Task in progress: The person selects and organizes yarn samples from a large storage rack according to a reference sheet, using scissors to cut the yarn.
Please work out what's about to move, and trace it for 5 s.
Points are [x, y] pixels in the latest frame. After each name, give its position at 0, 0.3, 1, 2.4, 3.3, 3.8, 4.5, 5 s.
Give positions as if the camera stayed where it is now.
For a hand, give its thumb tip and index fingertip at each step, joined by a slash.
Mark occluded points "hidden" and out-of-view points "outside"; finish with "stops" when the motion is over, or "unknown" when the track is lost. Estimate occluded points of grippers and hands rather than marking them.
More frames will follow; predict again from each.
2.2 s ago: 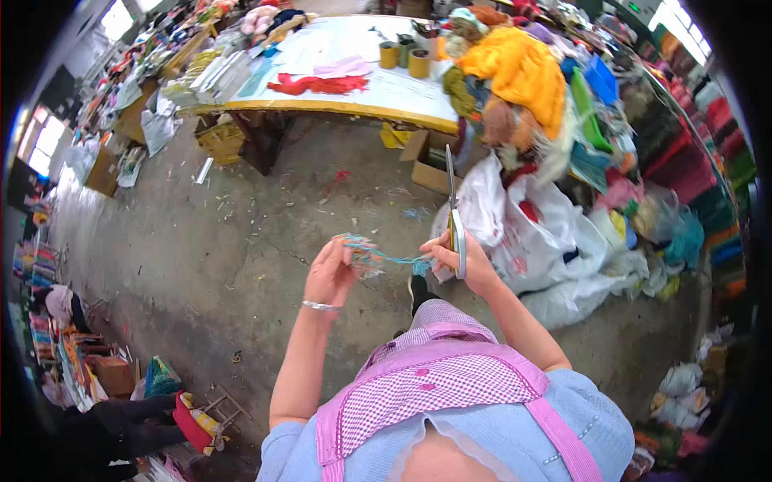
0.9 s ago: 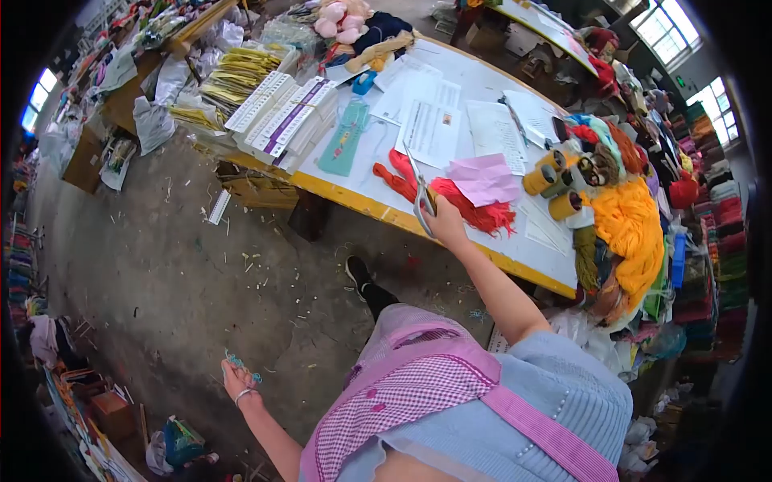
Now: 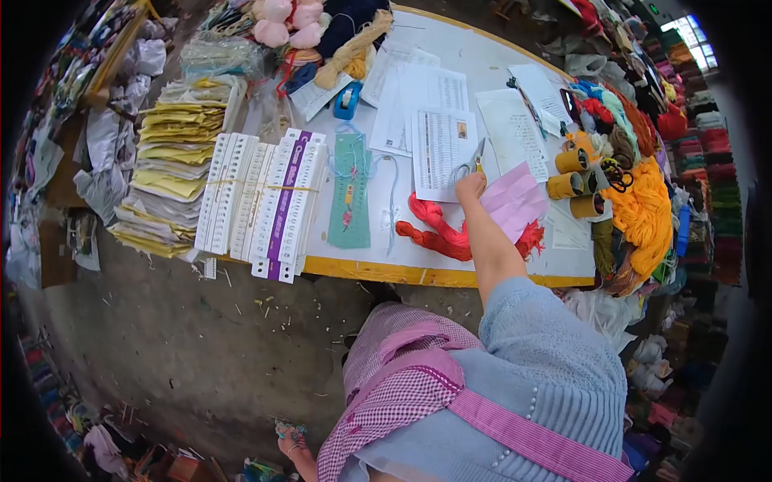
large silver scissors: [474, 165] [478, 166] [479, 177] [519, 180] [513, 187] stops
bunch of teal yarn scraps: [289, 431] [268, 410] [256, 397] [305, 378] [303, 381] [301, 379] [295, 373] [335, 296]
color chart sheet with orange and dark picture: [444, 153] [444, 153] [444, 153] [444, 153] [513, 143] [490, 144] [447, 152] [443, 152]
left hand: [289, 429]/[286, 430] [273, 407]/[270, 407] [257, 402]/[253, 398] [307, 381]/[303, 379] [305, 383]/[301, 382] [305, 384]/[299, 382] [296, 374]/[286, 372] [337, 308]/[329, 298]
right hand: [463, 180]/[474, 176] [467, 184]/[478, 182] [444, 215]/[455, 212] [482, 191]/[496, 186] [520, 184]/[520, 185] [501, 185]/[501, 186] [479, 194]/[484, 192] [350, 294]/[333, 284]

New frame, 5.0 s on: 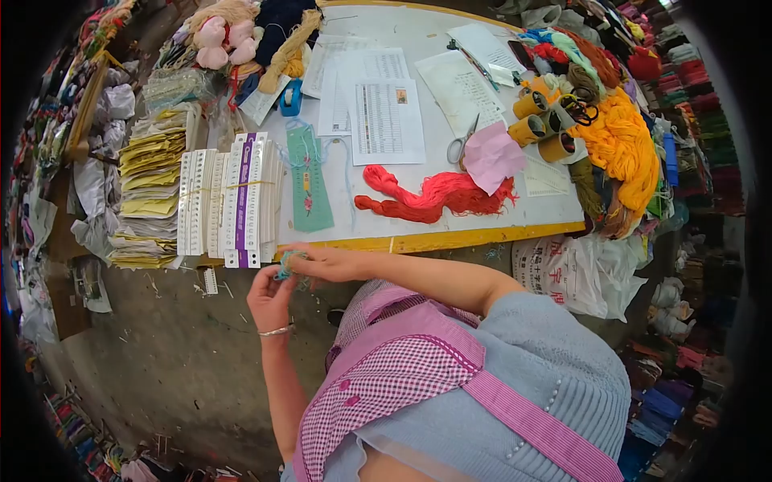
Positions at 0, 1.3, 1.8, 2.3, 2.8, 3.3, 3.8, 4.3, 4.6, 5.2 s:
bunch of teal yarn scraps: [286, 268] [206, 412] [166, 356] [105, 305] [98, 285] [132, 220] hidden hidden hidden hidden
left hand: [292, 280]/[283, 272] [192, 417]/[181, 402] [181, 397]/[178, 390] [177, 408]/[177, 402] [123, 363]/[126, 361] [124, 346]/[126, 345] [75, 239]/[71, 233] [77, 99]/[80, 86] unknown
right hand: [293, 261]/[283, 257] [200, 399]/[200, 395] [165, 357]/[163, 355] [102, 303]/[103, 298] [99, 291]/[99, 283] [129, 217]/[133, 214] [132, 183]/[132, 188] [73, 90]/[72, 93] unknown

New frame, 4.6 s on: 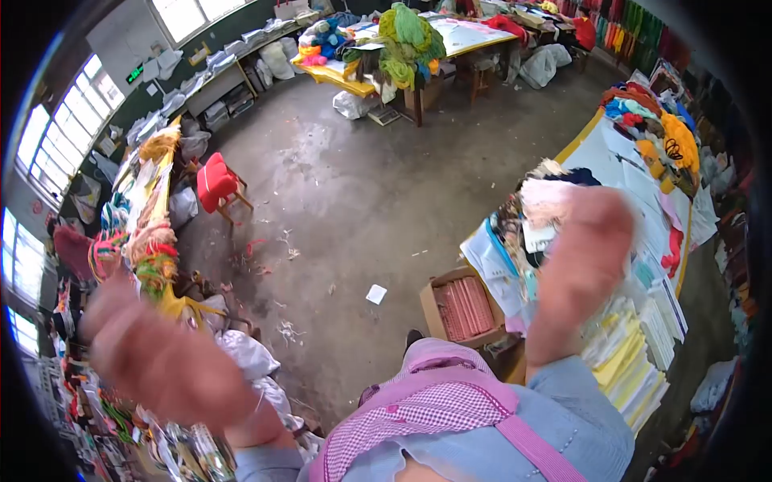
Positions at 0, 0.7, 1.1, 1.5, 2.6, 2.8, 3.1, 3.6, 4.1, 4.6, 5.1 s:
small folded white paper: [638, 161] [638, 161] [638, 161] [638, 161] [638, 161] [638, 161] [638, 161] [641, 167] [639, 168] [646, 168] [635, 242]
left hand: [178, 350]/[151, 309] [154, 91]/[153, 78] outside outside [597, 138]/[594, 142] [607, 142]/[604, 145] [622, 154]/[625, 153] [632, 169]/[639, 167] [631, 171]/[639, 165] [642, 166]/[641, 163] [635, 204]/[636, 206]
right hand: [566, 290]/[586, 200] [668, 224]/[719, 221] [625, 186]/[668, 183] outside [587, 131]/[591, 138] [587, 141]/[591, 148] [589, 140]/[592, 148] [600, 147]/[601, 154] [618, 163]/[623, 173] [623, 177]/[630, 189] [632, 227]/[629, 230]

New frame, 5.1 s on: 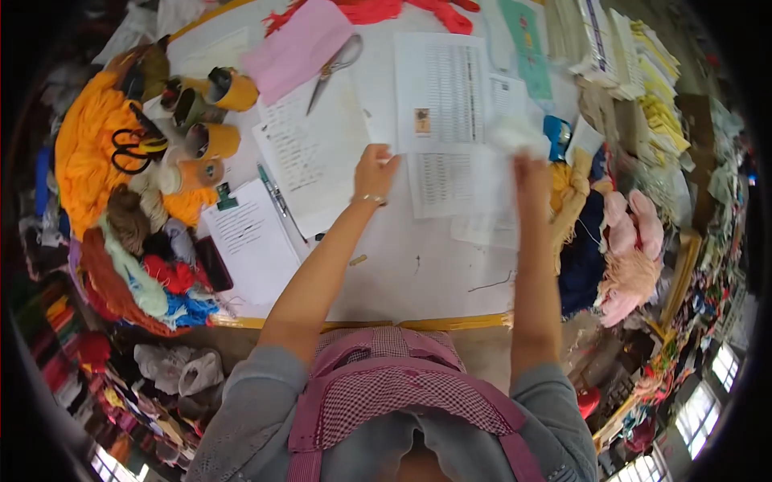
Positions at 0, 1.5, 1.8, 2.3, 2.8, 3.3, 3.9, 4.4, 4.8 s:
stack of printed chart sheets: [456, 178] [451, 146] [463, 149] [476, 155] [475, 158] [478, 171] [430, 144] [439, 141] [381, 127]
small folded white paper: [519, 136] [584, 137] stops
left hand: [398, 159]/[385, 151] [390, 169]/[386, 159] [410, 157]/[400, 143] [440, 155]/[434, 144] [421, 128]/[417, 119] [425, 102]/[423, 96] [405, 137]/[392, 129] [413, 144]/[401, 137] [353, 132]/[350, 117]
right hand: [514, 161]/[518, 162] [479, 184]/[502, 175] [498, 192]/[509, 196] [504, 198]/[514, 199] [512, 210]/[518, 211] [507, 213]/[510, 210] [477, 194]/[485, 187] [484, 185]/[504, 179] [490, 183]/[510, 175]

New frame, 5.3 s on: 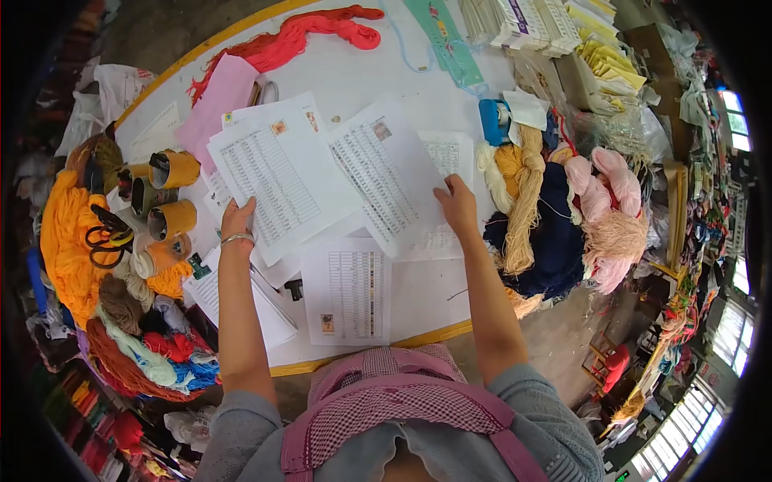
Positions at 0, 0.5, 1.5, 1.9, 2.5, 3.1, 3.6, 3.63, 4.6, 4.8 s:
stack of printed chart sheets: [283, 178] [250, 188] [393, 189] [398, 193] [437, 196] [453, 223] [452, 227] [453, 227] [428, 208] [412, 200]
color chart sheet with gray picture: [387, 175] [382, 176] hidden hidden [365, 144] [365, 144] [365, 144] [365, 144] [365, 144] hidden
color chart sheet with small brown picture: hidden hidden hidden hidden [374, 193] [374, 193] [368, 184] [372, 184] [326, 201] [282, 195]
left hand: [254, 197]/[251, 187] [218, 221]/[214, 210] [351, 200]/[342, 214] [324, 196]/[325, 207] [398, 239]/[408, 219] [413, 256]/[414, 230] [373, 209]/[371, 211] [374, 209]/[373, 210] [300, 184]/[303, 192] [246, 185]/[248, 192]
right hand: [434, 194]/[445, 188] [441, 200]/[441, 197] [425, 212]/[441, 206] [444, 216]/[451, 218] [473, 222]/[468, 226] [467, 248]/[478, 236] [473, 252]/[477, 242] [473, 253]/[478, 242] [454, 233]/[457, 219] [436, 219]/[445, 203]

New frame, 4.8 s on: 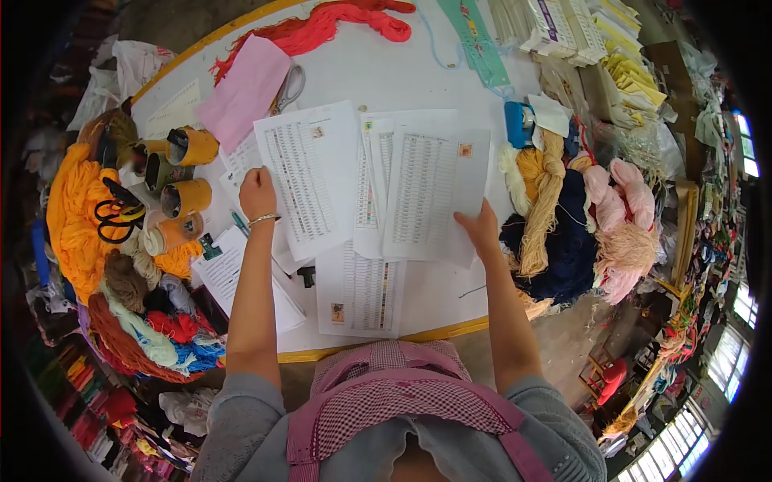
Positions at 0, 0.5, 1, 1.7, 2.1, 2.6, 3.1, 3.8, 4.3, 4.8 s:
color chart sheet with orange and dark picture: [361, 289] [361, 289] [361, 289] [361, 289] [361, 289] [357, 295] [367, 281] [394, 242] stops
stack of printed chart sheets: [434, 195] [417, 184] [454, 174] [428, 209] [401, 127] [397, 118] stops
left hand: [267, 167]/[268, 175] [288, 194]/[283, 185] [289, 187]/[292, 187] [351, 209]/[349, 170] [280, 221]/[278, 212] [332, 311]/[321, 310] [270, 285]/[266, 278] [317, 290]/[306, 275] [350, 282]/[341, 267] [359, 288]/[353, 277]
right hand: [456, 216]/[465, 201] [449, 198]/[470, 183] [488, 192]/[490, 176] [436, 187]/[439, 160] [457, 144]/[458, 136] [383, 288]/[371, 263] [399, 268]/[401, 262] [425, 275]/[437, 261] [396, 300]/[405, 283] [387, 303]/[401, 282]

